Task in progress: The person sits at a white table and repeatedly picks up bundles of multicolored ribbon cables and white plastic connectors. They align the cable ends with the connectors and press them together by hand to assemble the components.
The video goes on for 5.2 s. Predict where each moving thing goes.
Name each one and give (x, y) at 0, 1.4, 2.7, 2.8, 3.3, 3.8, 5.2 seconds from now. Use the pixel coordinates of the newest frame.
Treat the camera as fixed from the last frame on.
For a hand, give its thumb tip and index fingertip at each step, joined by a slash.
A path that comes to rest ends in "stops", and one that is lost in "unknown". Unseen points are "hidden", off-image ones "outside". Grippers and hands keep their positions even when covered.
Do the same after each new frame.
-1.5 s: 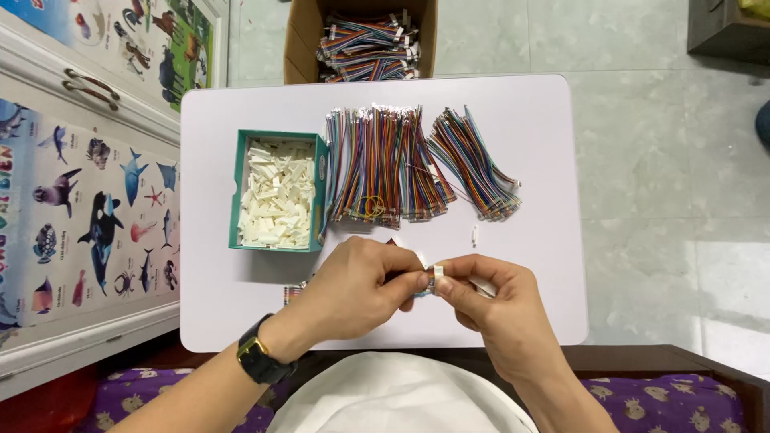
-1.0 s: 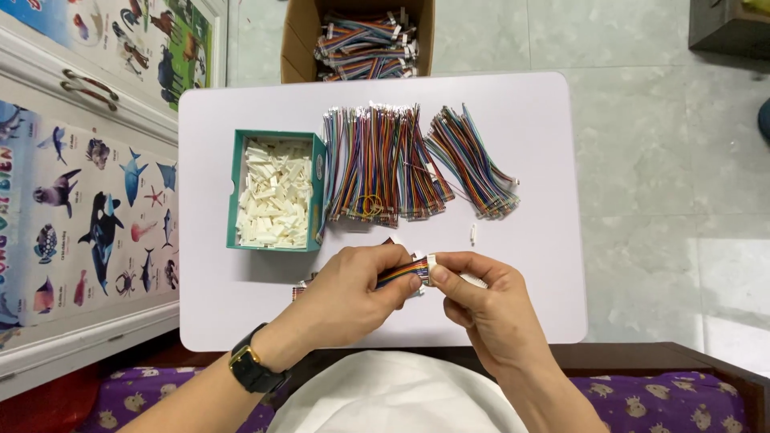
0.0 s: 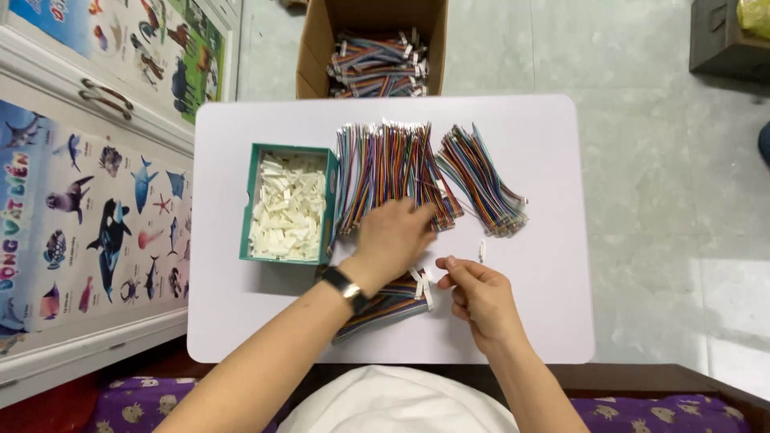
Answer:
multicolored ribbon cable: hidden (418, 248) (417, 348) (413, 345) (417, 347) (405, 347) (374, 340)
left hand: (431, 231)/(429, 212) (429, 289)/(442, 278) (456, 310)/(455, 320) (454, 312)/(446, 325) (446, 311)/(455, 313) (443, 304)/(435, 319) (431, 339)/(432, 348)
right hand: (450, 260)/(441, 263) (427, 314)/(423, 322) (477, 265)/(456, 293) (460, 274)/(451, 292) (474, 266)/(462, 295) (467, 285)/(437, 275) (463, 331)/(443, 312)

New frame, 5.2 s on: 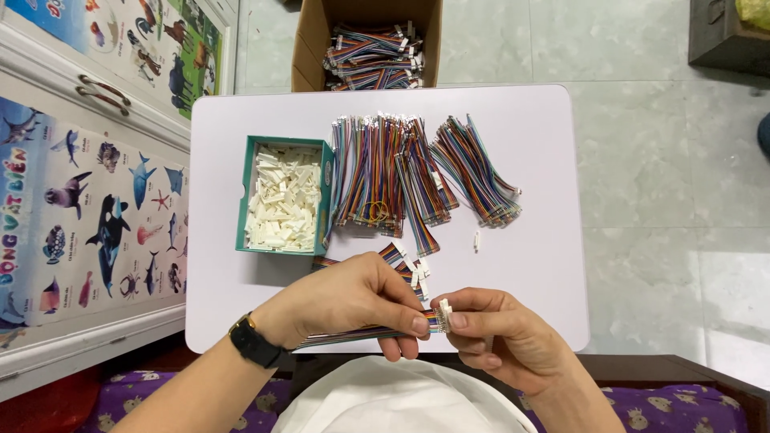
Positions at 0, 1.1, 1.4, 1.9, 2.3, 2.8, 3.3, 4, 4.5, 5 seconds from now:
multicolored ribbon cable: (367, 332) (367, 327) (382, 321) (391, 313) (393, 314) (404, 308) (396, 304) (391, 293) (379, 295) (364, 311)
white plastic connector: (445, 315) (445, 308) (443, 304) (440, 297) (438, 298) (440, 295) (439, 293) (431, 287) (424, 287) (419, 290)
handful of white plastic connectors: hidden (493, 310) (493, 309) (484, 305) (479, 304) (482, 303) (482, 301) (472, 297) hidden hidden
left hand: (423, 330)/(424, 339) (422, 322)/(423, 331) (427, 319)/(421, 327) (420, 305)/(421, 321) (425, 308)/(416, 328) (417, 299)/(412, 313) (416, 296)/(415, 312) (416, 296)/(407, 314) (400, 283)/(399, 279) (406, 235)/(431, 241)
right hand: (456, 322)/(436, 304) (456, 315)/(444, 302) (453, 307)/(443, 299) (447, 305)/(441, 294) (442, 310)/(435, 299) (447, 302)/(439, 292) (445, 300)/(440, 290) (435, 294)/(430, 284) (433, 250)/(444, 251) (428, 253)/(434, 269)

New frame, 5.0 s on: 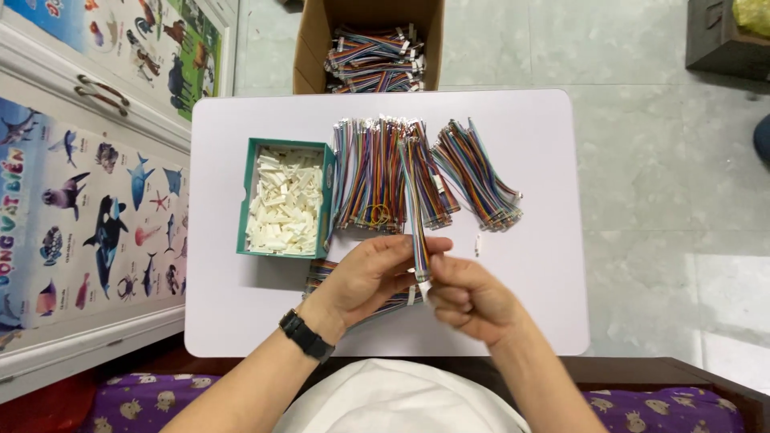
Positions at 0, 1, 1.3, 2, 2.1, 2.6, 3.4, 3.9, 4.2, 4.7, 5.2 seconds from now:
multicolored ribbon cable: (416, 223) (407, 267) (416, 328) (404, 332) (405, 336) (400, 329) (385, 315) (382, 346) (388, 343) (367, 338) (367, 333)
left hand: (413, 238)/(438, 244) (404, 214)/(425, 221) (448, 297)/(452, 308) (441, 298)/(443, 314) (439, 302)/(448, 313) (432, 294)/(445, 296) (418, 275)/(432, 274) (429, 326)/(439, 331) (434, 330)/(442, 331) (426, 331)/(427, 340) (426, 327)/(429, 335)
right hand: (433, 256)/(440, 272) (423, 341)/(413, 350) (464, 255)/(446, 271) (467, 249)/(430, 273) (452, 260)/(432, 267) (469, 254)/(444, 273) (473, 280)/(446, 248) (446, 325)/(440, 307) (450, 325)/(436, 315) (461, 319)/(445, 308) (459, 322)/(446, 311)

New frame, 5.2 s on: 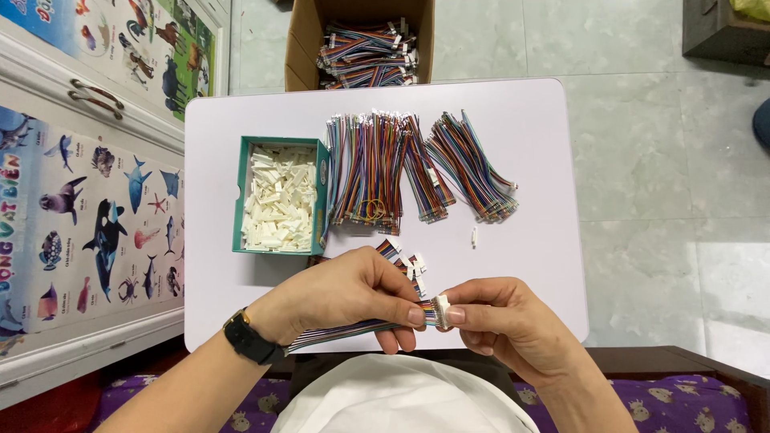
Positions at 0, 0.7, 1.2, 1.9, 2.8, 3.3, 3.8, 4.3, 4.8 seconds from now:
multicolored ribbon cable: (359, 328) (363, 329) (369, 327) (369, 329) (366, 326) (372, 319) (381, 311) (395, 291) (388, 311)
white plastic connector: (443, 310) (447, 312) (453, 307) (453, 299) (444, 299) (445, 295) (443, 297) (436, 285) (438, 295)
handful of white plastic connectors: hidden hidden hidden hidden hidden hidden (487, 308) (484, 317) (480, 326)
left hand: (419, 320)/(423, 329) (424, 322)/(425, 332) (430, 319)/(433, 327) (433, 314)/(434, 324) (430, 314)/(426, 326) (431, 308)/(424, 326) (431, 307)/(428, 328) (417, 295)/(411, 306) (411, 281)/(411, 293)
right hand: (453, 314)/(441, 304) (460, 316)/(442, 301) (465, 311)/(444, 297) (460, 304)/(444, 290) (451, 310)/(439, 297) (449, 304)/(438, 292) (445, 310)/(436, 296) (439, 294)/(433, 281) (444, 296)/(431, 285)

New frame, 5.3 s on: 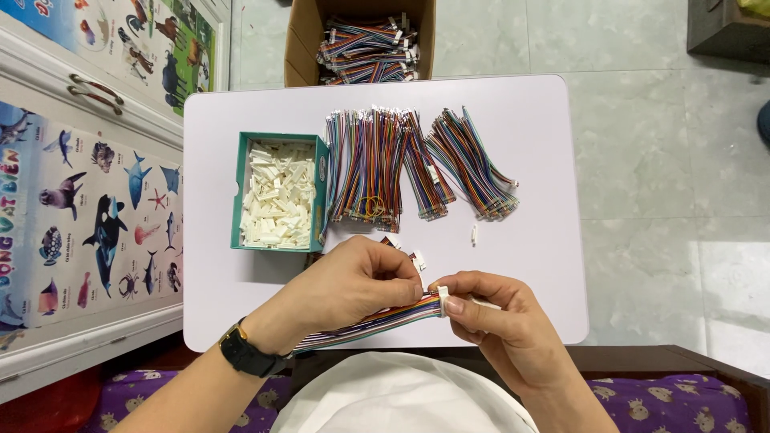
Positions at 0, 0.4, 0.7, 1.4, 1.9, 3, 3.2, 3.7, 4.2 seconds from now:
multicolored ribbon cable: (371, 324) (373, 318) (373, 321) (372, 319) (386, 312) (381, 312) (383, 313) (373, 314) (367, 320)
handful of white plastic connectors: (488, 325) (492, 326) (492, 326) hidden hidden (493, 302) (490, 302) (484, 303) hidden
left hand: (418, 295)/(417, 307) (422, 278)/(424, 291) (424, 294)/(421, 308) (408, 286)/(407, 291) (423, 287)/(418, 290) (428, 284)/(422, 292) (425, 287)/(418, 292) (421, 286)/(420, 290) (420, 283)/(416, 287)
right hand: (450, 306)/(436, 292) (457, 299)/(442, 285) (457, 298)/(442, 285) (452, 299)/(438, 286) (450, 283)/(435, 281) (459, 290)/(476, 262) (457, 290)/(470, 261) (452, 289)/(460, 259) (451, 288)/(431, 289)

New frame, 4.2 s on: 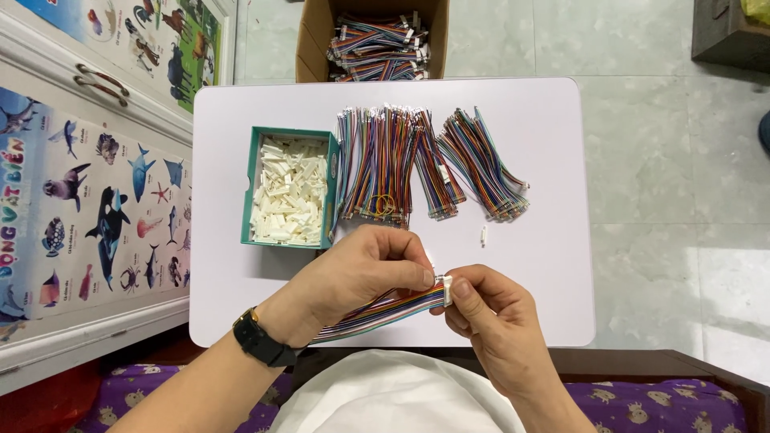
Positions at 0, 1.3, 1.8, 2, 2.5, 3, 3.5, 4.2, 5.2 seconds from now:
multicolored ribbon cable: (377, 315) (389, 300) (373, 289) (379, 283) (378, 282) hidden hidden hidden hidden
multicolored ribbon cable: hidden hidden hidden hidden (476, 170) (494, 188) (472, 204) (428, 237) (419, 315)
white plastic connector: (448, 290) (442, 285) (430, 284) (415, 281) (413, 281) hidden hidden hidden hidden
left hand: (431, 280)/(426, 284) (421, 277)/(413, 286) (414, 275)/(410, 283) (402, 267)/(404, 241) (417, 256)/(418, 250) (469, 239)/(481, 244) (459, 260)/(476, 253) (424, 192)/(437, 204) (466, 271)/(470, 277)
right hand: (460, 286)/(440, 286) (448, 281)/(435, 283) (435, 277)/(425, 284) (473, 237)/(471, 247) (496, 205)/(485, 224) (474, 260)/(469, 264) (464, 270)/(461, 285) (441, 309)/(430, 316) (483, 239)/(450, 249)

